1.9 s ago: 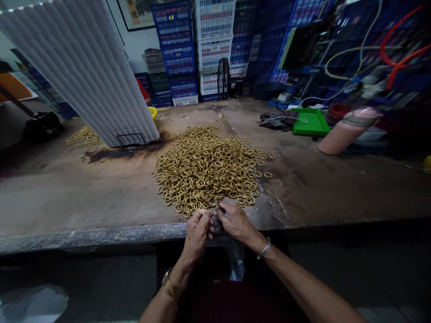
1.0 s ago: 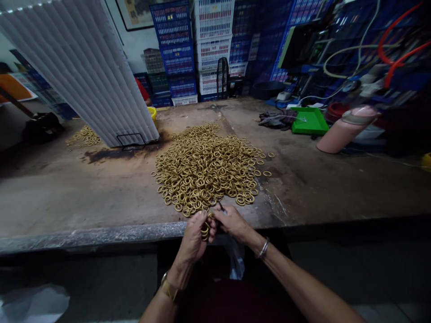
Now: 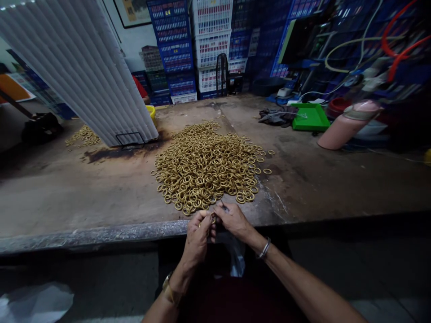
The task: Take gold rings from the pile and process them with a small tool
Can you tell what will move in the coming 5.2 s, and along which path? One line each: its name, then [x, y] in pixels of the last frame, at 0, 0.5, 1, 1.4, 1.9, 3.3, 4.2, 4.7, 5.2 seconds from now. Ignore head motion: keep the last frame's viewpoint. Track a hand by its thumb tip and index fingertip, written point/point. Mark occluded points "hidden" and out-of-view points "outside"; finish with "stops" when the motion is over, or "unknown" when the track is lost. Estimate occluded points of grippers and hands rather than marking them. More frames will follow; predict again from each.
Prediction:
small dark hand tool: [224, 208] [220, 220] [215, 197] [214, 199] [231, 201] [232, 195] [235, 198] [229, 203] [229, 205]
handful of gold rings: [211, 223] [213, 222] [216, 253] hidden hidden hidden hidden hidden hidden
handful of gold rings: hidden hidden hidden hidden hidden [209, 201] [217, 209] [213, 214] [215, 216]
left hand: [211, 215]/[213, 219] [214, 216]/[214, 221] [224, 256]/[222, 256] [227, 247]/[227, 259] [220, 210]/[224, 205] [212, 200]/[211, 192] [216, 204]/[217, 204] [215, 214]/[216, 212] [219, 216]/[220, 215]
right hand: [215, 206]/[218, 217] [219, 221]/[214, 222] [215, 200]/[216, 198] [217, 202]/[214, 201] [225, 200]/[225, 205] [221, 194]/[219, 196] [222, 200]/[222, 204] [218, 207]/[219, 214] [218, 208]/[221, 215]

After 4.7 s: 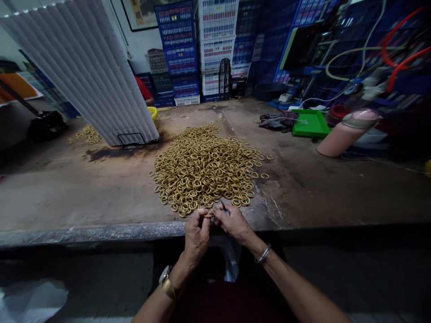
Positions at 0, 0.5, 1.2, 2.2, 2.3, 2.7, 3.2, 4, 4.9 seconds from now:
small dark hand tool: [224, 206] [223, 208] [217, 220] [215, 211] [213, 215] [217, 210] [210, 220] [220, 221] [222, 216]
handful of gold rings: [207, 216] [209, 219] [210, 221] [207, 220] [207, 220] [205, 222] [200, 223] [203, 225] [206, 225]
left hand: [209, 217]/[210, 215] [212, 219]/[214, 218] [212, 217]/[212, 219] [207, 217]/[209, 216] [207, 216]/[208, 216] [205, 218]/[206, 216] [200, 213]/[201, 214] [206, 218]/[208, 215] [208, 218]/[209, 222]
right hand: [212, 210]/[213, 217] [212, 211]/[215, 218] [217, 223]/[214, 226] [216, 215]/[211, 213] [215, 218]/[210, 217] [218, 214]/[213, 212] [204, 221]/[200, 215] [207, 221]/[206, 224] [209, 216]/[208, 220]

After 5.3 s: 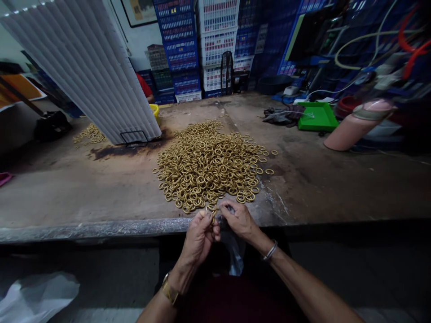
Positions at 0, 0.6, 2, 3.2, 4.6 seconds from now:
small dark hand tool: [229, 209] [219, 220] [270, 166] [222, 202] [246, 184]
handful of gold rings: [211, 221] [211, 223] [218, 221] [203, 215] [206, 222]
single gold ring: [269, 171] [269, 171] hidden [208, 203] hidden
left hand: [212, 213]/[211, 219] [210, 213]/[211, 219] [217, 214]/[221, 214] [211, 209]/[213, 209] [210, 206]/[211, 215]
right hand: [219, 207]/[218, 213] [222, 225]/[217, 225] [268, 169]/[270, 167] [211, 203]/[215, 209] [243, 184]/[240, 185]

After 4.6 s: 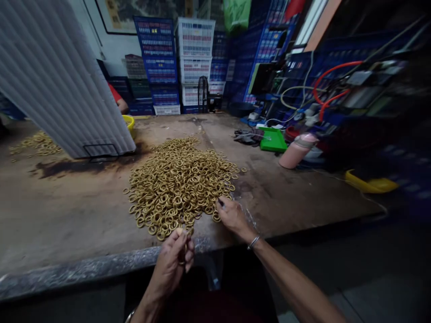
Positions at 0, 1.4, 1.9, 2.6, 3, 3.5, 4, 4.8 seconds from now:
small dark hand tool: [221, 203] [195, 228] [197, 231] [200, 230] [193, 241] [199, 229] [191, 230] [193, 227]
handful of gold rings: [182, 253] [182, 244] [183, 246] [181, 248] [181, 249] [169, 261] [163, 259] [175, 244]
left hand: [186, 234]/[188, 242] [187, 238]/[189, 240] [184, 238]/[188, 242] [181, 239]/[183, 246] [181, 239]/[184, 244] [170, 241]/[174, 248] [164, 239]/[169, 237] [181, 238]/[183, 241]
right hand: [218, 204]/[216, 204] [186, 229]/[187, 233] [187, 233]/[187, 236] [191, 232]/[191, 237] [193, 246]/[190, 250] [197, 232]/[194, 231] [195, 233]/[190, 232] [182, 229]/[187, 236]

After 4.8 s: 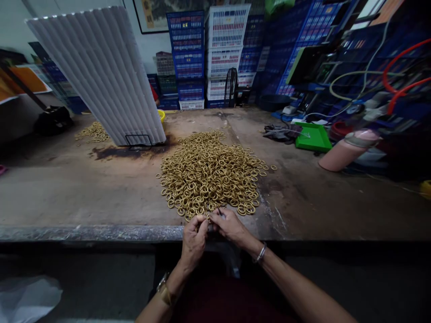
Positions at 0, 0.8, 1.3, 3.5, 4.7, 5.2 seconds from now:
small dark hand tool: [220, 214] [216, 222] [224, 212] [224, 224] [221, 236] [221, 213]
handful of gold rings: [204, 225] [206, 227] [202, 237] hidden [216, 241] [209, 254]
left hand: [209, 220]/[211, 224] [206, 219]/[207, 225] [203, 220]/[204, 227] [215, 227]/[213, 236] [219, 234]/[217, 242] [213, 233]/[214, 243]
right hand: [210, 213]/[213, 221] [213, 224]/[211, 228] [226, 216]/[221, 215] [213, 222]/[215, 227] [226, 243]/[219, 242] [221, 216]/[218, 211]

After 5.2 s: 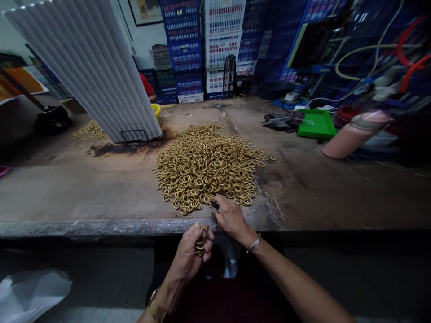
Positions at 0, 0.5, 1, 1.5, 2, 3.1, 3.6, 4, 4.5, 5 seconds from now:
small dark hand tool: [215, 205] [213, 198] [229, 202] [227, 206] [226, 215] [217, 223] [215, 199] [210, 199] [214, 199] [222, 203]
handful of gold rings: [200, 246] [198, 242] [197, 219] [207, 221] [210, 225] [208, 226] [198, 232] [194, 234] [199, 225] [208, 213]
left hand: [203, 225]/[206, 234] [202, 227]/[204, 228] [206, 211]/[207, 213] [213, 218]/[219, 213] [214, 218]/[215, 224] [210, 221]/[210, 230] [200, 218]/[202, 226] [195, 218]/[199, 220] [202, 212]/[203, 214] [210, 205]/[212, 211]
right hand: [216, 209]/[213, 203] [212, 201]/[212, 198] [220, 200]/[220, 204] [215, 214]/[217, 214] [214, 213]/[217, 219] [215, 226]/[214, 232] [213, 203]/[211, 198] [209, 203]/[209, 197] [213, 202]/[210, 196] [214, 201]/[212, 203]

